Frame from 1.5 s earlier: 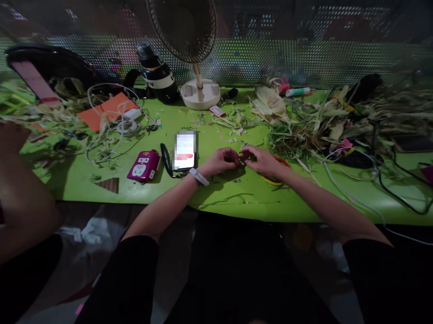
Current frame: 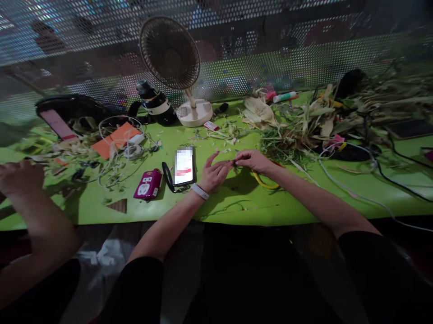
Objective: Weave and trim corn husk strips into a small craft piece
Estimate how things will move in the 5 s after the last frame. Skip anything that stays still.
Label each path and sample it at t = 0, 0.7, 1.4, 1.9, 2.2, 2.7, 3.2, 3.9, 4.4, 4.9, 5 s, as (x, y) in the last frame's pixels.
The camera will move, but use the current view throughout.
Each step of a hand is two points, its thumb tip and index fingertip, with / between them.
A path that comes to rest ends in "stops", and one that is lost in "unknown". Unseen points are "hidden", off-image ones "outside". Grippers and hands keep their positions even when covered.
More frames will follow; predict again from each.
left hand: (229, 169)/(232, 170) (230, 169)/(232, 167) (233, 168)/(231, 170) (232, 169)/(231, 171) (232, 168)/(231, 170) (232, 168)/(230, 170) (231, 169)/(230, 172) (234, 169)/(233, 173) (239, 170)/(238, 173) stops
right hand: (235, 165)/(234, 163) (244, 164)/(243, 165) (245, 165)/(244, 166) (241, 171)/(243, 165) (240, 165)/(241, 167) (237, 168)/(241, 165) (242, 162)/(244, 164) (242, 163)/(243, 164) (241, 164)/(242, 165) (241, 168)/(242, 168) (240, 168)/(241, 168)

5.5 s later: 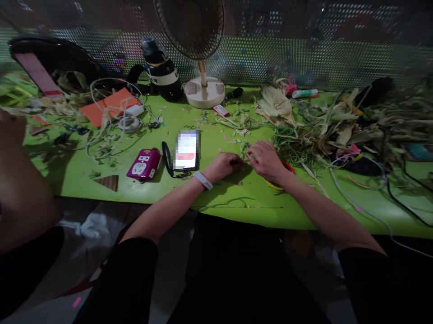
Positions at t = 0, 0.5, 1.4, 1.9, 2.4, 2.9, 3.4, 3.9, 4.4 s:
left hand: (242, 166)/(243, 166) (240, 167)/(243, 169) (243, 166)/(237, 162) (240, 165)/(233, 158) stops
right hand: (246, 158)/(244, 157) (248, 160)/(240, 162) (247, 167)/(242, 168) (245, 170)/(243, 169) (242, 167)/(242, 164) (243, 165)/(243, 166) (243, 166)/(243, 168) (246, 164)/(247, 160) (245, 160)/(247, 161)

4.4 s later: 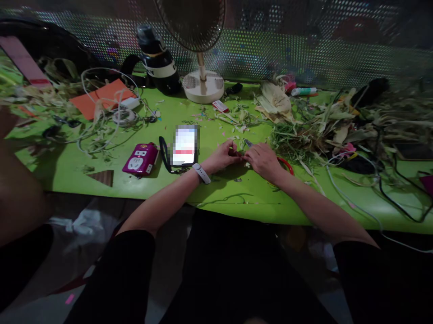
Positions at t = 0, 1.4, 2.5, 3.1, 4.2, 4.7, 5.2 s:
small woven corn husk piece: (242, 156) (241, 158) (243, 159) (242, 160) (239, 164) stops
left hand: (245, 160)/(235, 151) (246, 164)/(237, 155) (246, 165)/(239, 156) (244, 166)/(239, 159) (238, 165)/(231, 155) (238, 167)/(232, 155) unknown
right hand: (243, 157)/(245, 158) (243, 155)/(244, 160) (245, 160)/(247, 163) (245, 160)/(246, 163) (244, 166)/(241, 168) stops

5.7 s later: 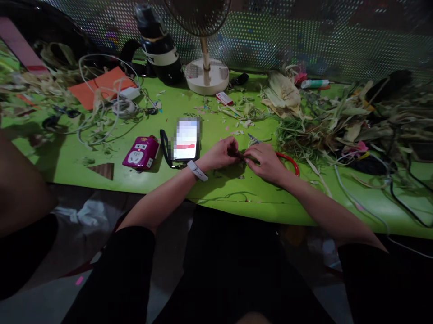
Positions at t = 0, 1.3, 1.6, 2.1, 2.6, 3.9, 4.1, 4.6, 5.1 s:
left hand: (239, 160)/(235, 152) (235, 158)/(237, 154) (238, 163)/(235, 160) (238, 161)/(237, 161) (238, 161)/(238, 161) (240, 160)/(241, 161) (241, 160)/(241, 161) (240, 161)/(240, 162) (245, 160)/(245, 159)

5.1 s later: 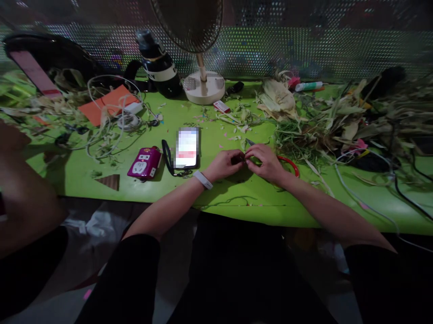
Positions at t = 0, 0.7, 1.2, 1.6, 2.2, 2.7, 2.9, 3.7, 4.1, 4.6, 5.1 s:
left hand: (245, 165)/(245, 164) (244, 165)/(246, 165) (248, 167)/(248, 169) (247, 168)/(250, 169) (246, 159)/(239, 153) (248, 164)/(241, 160) (246, 166)/(240, 157) (247, 169)/(243, 163) (248, 170)/(244, 165) (247, 168)/(245, 166) (248, 166)/(240, 164)
right hand: (247, 161)/(246, 161) (247, 158)/(247, 158) (250, 153)/(252, 156) (249, 154)/(251, 157) (247, 155)/(251, 161) (245, 159)/(251, 164) (245, 159)/(250, 164) (247, 160)/(251, 163) (247, 159)/(251, 162) (246, 160)/(250, 163) (246, 154)/(252, 158)

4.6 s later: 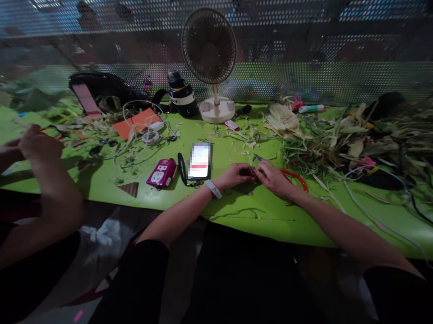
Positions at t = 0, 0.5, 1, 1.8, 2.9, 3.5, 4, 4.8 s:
left hand: (256, 180)/(253, 178) (256, 178)/(249, 176) (260, 183)/(253, 181) (253, 176)/(245, 165) (251, 176)/(247, 167) (250, 174)/(244, 165) (252, 176)/(250, 173) (252, 171)/(248, 170)

